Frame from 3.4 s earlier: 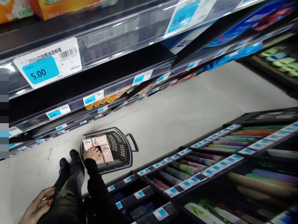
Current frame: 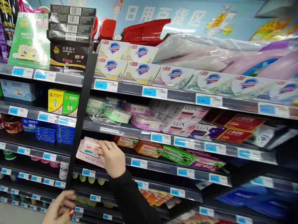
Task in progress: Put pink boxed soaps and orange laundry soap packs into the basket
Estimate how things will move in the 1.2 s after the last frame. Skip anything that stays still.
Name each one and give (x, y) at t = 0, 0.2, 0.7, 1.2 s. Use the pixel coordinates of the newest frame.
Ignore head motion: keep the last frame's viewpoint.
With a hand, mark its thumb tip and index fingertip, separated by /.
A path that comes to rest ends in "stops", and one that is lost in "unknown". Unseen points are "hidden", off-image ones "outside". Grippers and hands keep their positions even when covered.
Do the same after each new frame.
pink boxed soap: (91, 148) (92, 183) (90, 211) (85, 211)
left hand: (71, 205)/(74, 193) (81, 193)/(75, 163) (81, 195)/(80, 187) (72, 196)/(76, 197)
right hand: (102, 150)/(96, 142) (106, 181)/(97, 173) (98, 192)/(98, 199) (90, 195)/(92, 199)

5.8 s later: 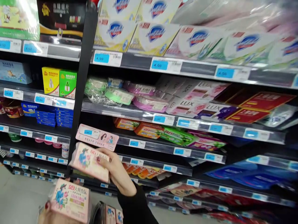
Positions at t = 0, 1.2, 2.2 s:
pink boxed soap: (71, 200) (60, 192) (63, 196)
pink boxed soap: (91, 162) (109, 201) (100, 176)
left hand: (51, 191)/(73, 188) (40, 189)/(52, 172) (52, 197)/(60, 175)
right hand: (95, 156)/(93, 153) (104, 198)/(84, 185) (105, 178)/(92, 169)

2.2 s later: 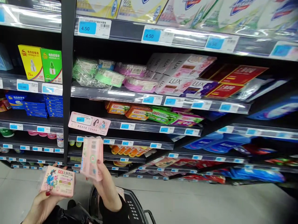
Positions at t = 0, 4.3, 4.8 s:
pink boxed soap: (59, 182) (60, 192) (59, 191)
pink boxed soap: (92, 158) hidden (75, 176)
left hand: (47, 184)/(55, 164) (57, 209)/(63, 180) (57, 208)/(63, 176)

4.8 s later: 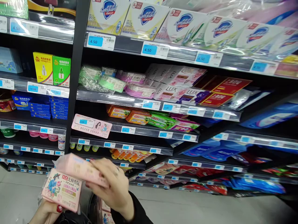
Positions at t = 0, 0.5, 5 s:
pink boxed soap: (83, 170) (103, 199) (95, 154)
right hand: (89, 179)/(88, 160) (107, 192)/(100, 174) (104, 164)/(101, 158)

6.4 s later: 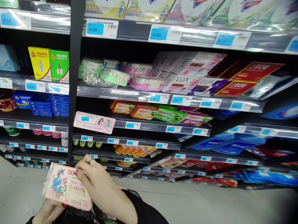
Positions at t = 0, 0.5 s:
left hand: (63, 205)/(61, 180) (66, 201)/(65, 174)
right hand: (78, 169)/(76, 176) (64, 207)/(70, 162)

